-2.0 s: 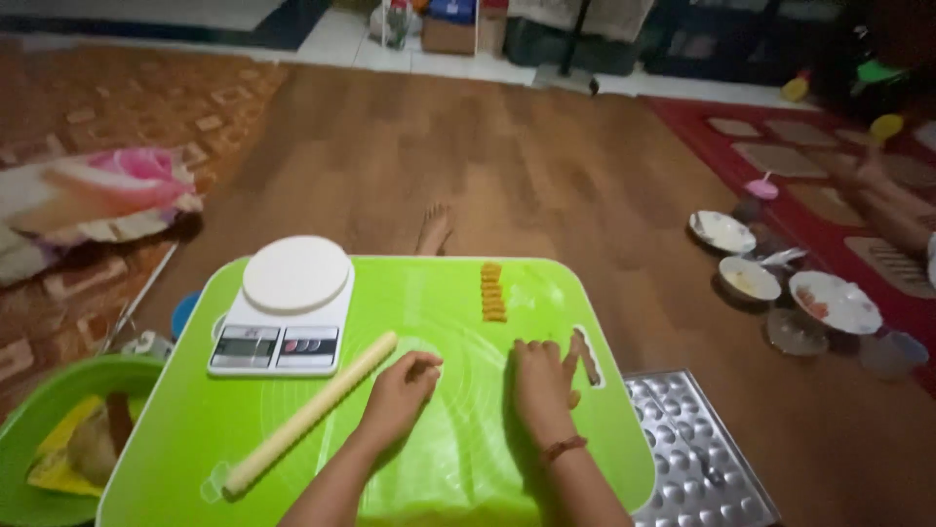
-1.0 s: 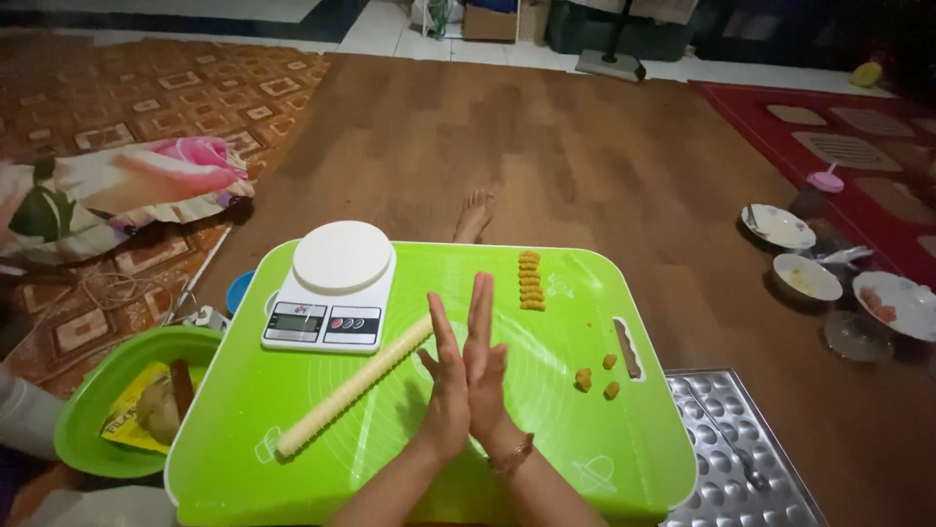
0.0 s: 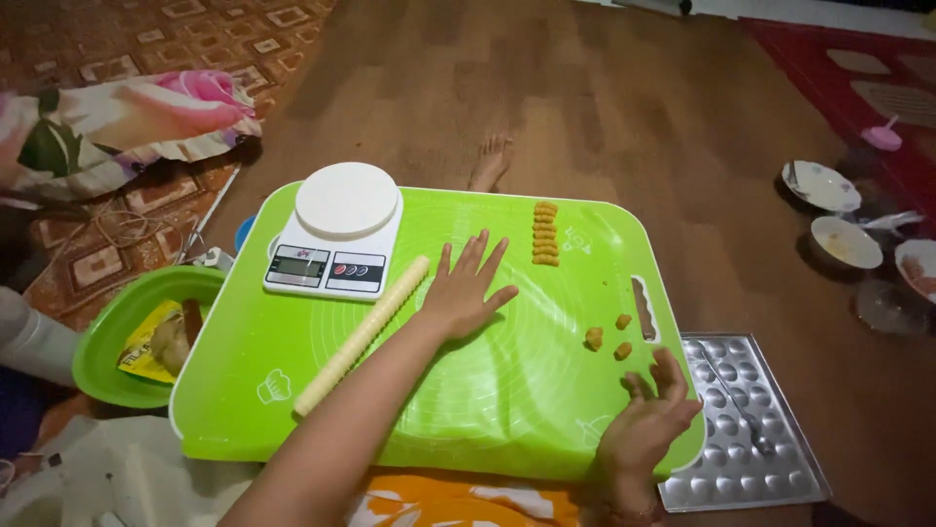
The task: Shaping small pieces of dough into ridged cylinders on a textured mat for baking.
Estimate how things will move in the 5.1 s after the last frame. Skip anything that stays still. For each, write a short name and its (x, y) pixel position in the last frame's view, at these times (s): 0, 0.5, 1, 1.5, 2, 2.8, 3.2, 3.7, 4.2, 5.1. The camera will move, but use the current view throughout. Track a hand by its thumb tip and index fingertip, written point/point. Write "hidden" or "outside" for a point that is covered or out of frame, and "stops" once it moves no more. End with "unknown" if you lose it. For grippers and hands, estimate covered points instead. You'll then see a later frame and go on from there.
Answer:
ridged cream rolling pin: (363, 335) (363, 335) (363, 335) (355, 329) (372, 325) (398, 364) (409, 386) (380, 397) (351, 390) (302, 337)
left hand: (515, 291)/(503, 241) (517, 293)/(502, 238) (510, 278)/(494, 227) (367, 327)/(362, 311) (388, 329)/(402, 307) (410, 408)/(419, 371) (422, 428)/(432, 388) (386, 428)/(403, 395) (351, 406)/(373, 389) (316, 345)/(325, 322)
right hand: (703, 404)/(661, 351) (657, 388)/(667, 355) (678, 399)/(666, 354) (609, 369)/(611, 348) (470, 317)/(439, 283) (523, 331)/(502, 338) (459, 327)/(437, 322) (446, 324)/(429, 314) (430, 316)/(425, 332) (456, 323)/(438, 325)

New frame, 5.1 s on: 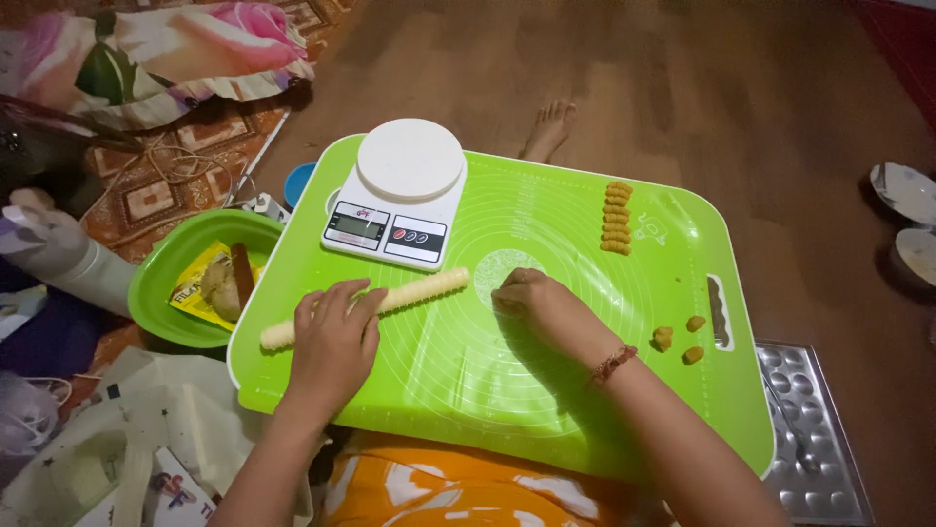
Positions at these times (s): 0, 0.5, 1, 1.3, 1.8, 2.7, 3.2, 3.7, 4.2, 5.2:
left hand: (373, 316)/(385, 292) (386, 322)/(400, 300) (394, 325)/(408, 305) (403, 328)/(416, 309) (551, 284)/(543, 257) (558, 270)/(549, 255) (554, 283)/(554, 271) (556, 283)/(549, 270) (549, 270)/(547, 263) (554, 290)/(552, 265)
right hand: (518, 309)/(498, 308) (506, 309)/(501, 305) (499, 314)/(500, 308) (514, 310)/(509, 310) (575, 265)/(568, 260) (558, 278)/(568, 262) (562, 292)/(559, 275) (555, 286)/(568, 273) (552, 290)/(562, 267) (557, 298)/(583, 248)

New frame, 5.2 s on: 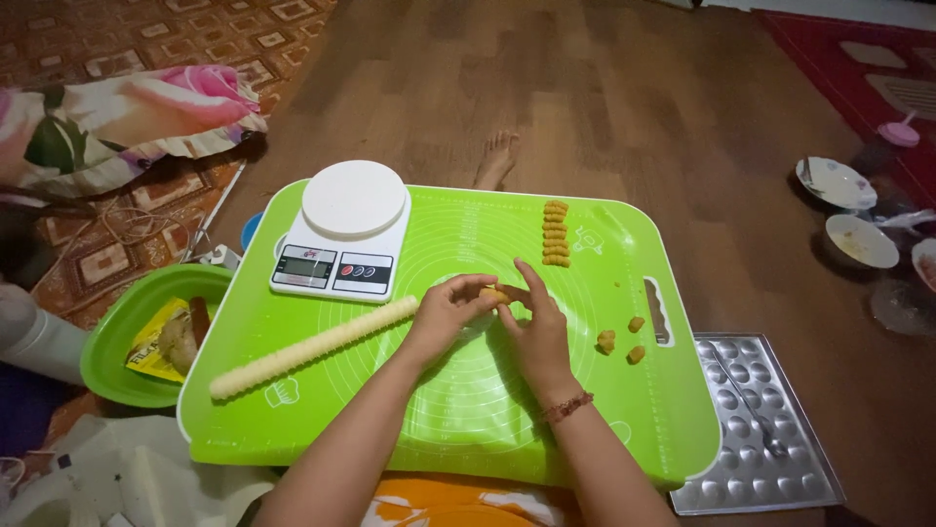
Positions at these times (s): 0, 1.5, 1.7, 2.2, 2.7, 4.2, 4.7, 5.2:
small orange dough piece: (493, 296) (550, 272) (548, 267) (545, 265) (545, 265) (555, 264) stops
orange dough lump: (605, 341) hidden hidden hidden hidden (572, 324) (581, 313) (589, 320)
small orange dough piece: hidden hidden hidden hidden hidden (563, 323) (545, 299) hidden
left hand: (496, 301)/(494, 278) (483, 286)/(471, 273) (483, 287)/(467, 269) (481, 285)/(465, 266) (476, 283)/(464, 266) (556, 345)/(568, 300) (544, 317)/(552, 294) (514, 338)/(529, 344)
right hand: (503, 309)/(518, 259) (556, 282)/(552, 270) (555, 276)/(551, 266) (561, 268)/(555, 260) (554, 268)/(555, 263) (597, 325)/(579, 308) (581, 332)/(584, 303) (555, 324)/(547, 302)

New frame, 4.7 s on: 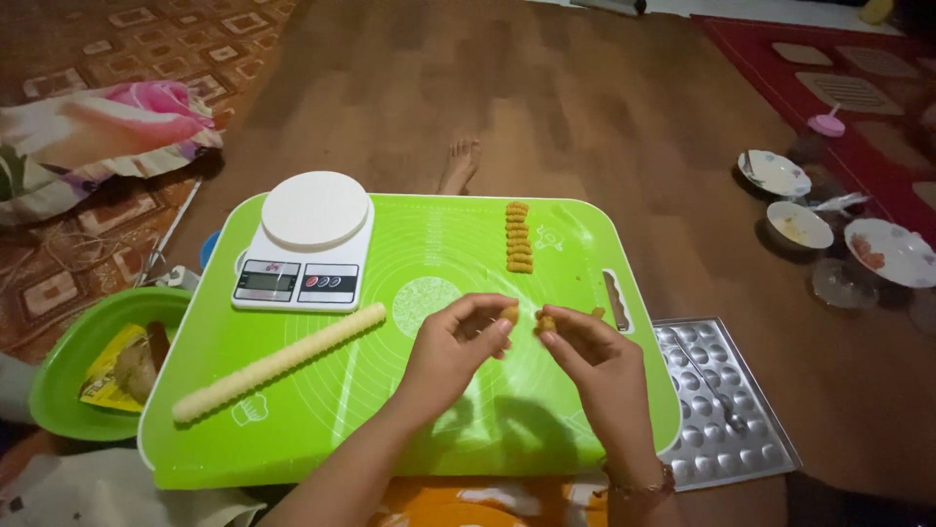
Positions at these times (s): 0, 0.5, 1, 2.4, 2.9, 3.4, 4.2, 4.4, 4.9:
ridged cream rolling pin: (279, 363) (279, 363) (279, 363) (279, 363) (279, 363) (279, 363) (360, 382) (363, 385) (395, 412)
orange dough lump: (546, 324) (555, 330) (562, 335) stops
small orange dough piece: (509, 313) hidden hidden hidden hidden (434, 339) stops
left hand: (509, 331)/(516, 307) (484, 352)/(498, 358) (454, 368)/(435, 291) (504, 308)/(479, 260) (503, 288)/(478, 242) (410, 293)/(414, 269) (390, 372)/(391, 342) (398, 382)/(398, 348) (418, 437)/(428, 398)
right hand: (545, 343)/(547, 314) (521, 336)/(513, 315) (464, 364)/(477, 311) (517, 380)/(518, 329) (509, 378)/(507, 331) (519, 376)/(509, 341) (440, 348)/(403, 325) (467, 348)/(413, 329) (497, 359)/(466, 356)

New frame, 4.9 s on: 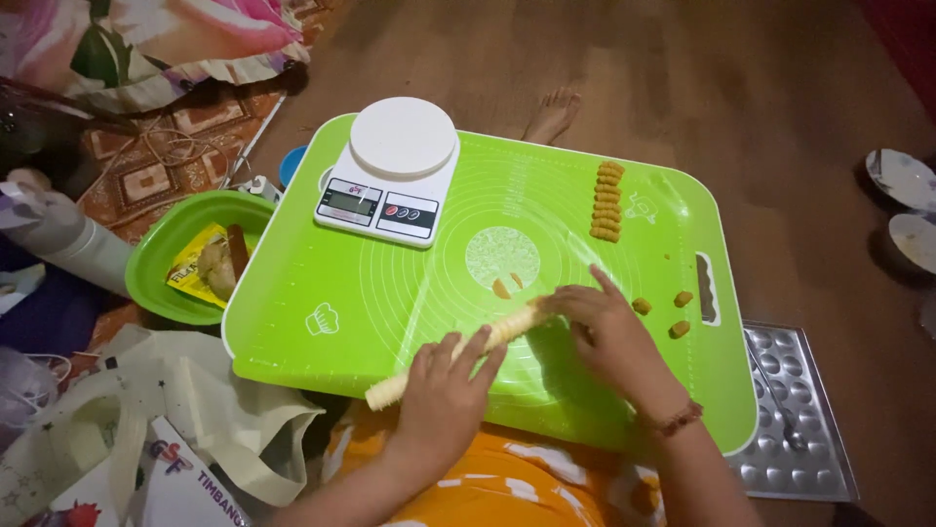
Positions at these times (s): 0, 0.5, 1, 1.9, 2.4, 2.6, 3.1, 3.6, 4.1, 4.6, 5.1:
ridged cream rolling pin: (462, 351) (455, 330) (432, 295) (448, 345) (500, 350) (497, 348) (503, 341) (413, 288) stops
small orange dough piece: (506, 287) (506, 287) (506, 287) hidden hidden hidden hidden (495, 326) hidden hidden hidden
left hand: (478, 381)/(495, 344) (465, 337)/(488, 313) (442, 282)/(442, 260) (446, 363)/(464, 318) (491, 354)/(505, 324) (499, 362)/(498, 321) (495, 358)/(506, 326) (491, 285)/(485, 236) (536, 292)/(502, 236) (541, 305)/(526, 242) (556, 281)/(496, 210)
right hand: (574, 319)/(542, 310) (579, 313)/(548, 290) (563, 284)/(546, 263) (587, 299)/(578, 265) (587, 308)/(577, 272) (565, 303)/(560, 281) (580, 307)/(574, 300) (499, 343)/(509, 299) (599, 304)/(571, 239) (631, 317)/(602, 228) (604, 327)/(615, 236)

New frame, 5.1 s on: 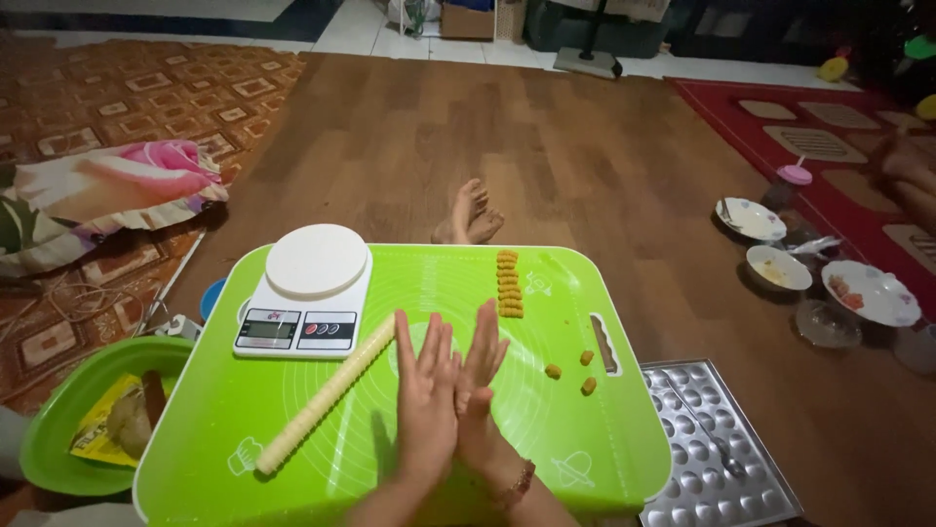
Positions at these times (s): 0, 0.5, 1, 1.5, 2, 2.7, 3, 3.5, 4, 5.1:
ridged cream rolling pin: (332, 391) (332, 391) (332, 391) (332, 391) (339, 369) (372, 408) (381, 419) (397, 433) (417, 449) (409, 458)
left hand: (451, 359)/(391, 308) (508, 351)/(502, 302) (515, 342)/(496, 293) (514, 340)/(493, 290) (352, 373)/(342, 345) (394, 411)/(400, 382) (406, 432)/(412, 390) (413, 471)/(416, 428) (418, 470)/(437, 434) (413, 474)/(427, 446)
right hand: (481, 392)/(485, 314) (562, 378)/(551, 336) (552, 391)/(547, 351) (557, 391)/(547, 350) (530, 381)/(526, 359) (489, 383)/(429, 347) (493, 393)/(447, 360) (520, 383)/(500, 369) (447, 371)/(450, 378) (436, 388)/(421, 368)

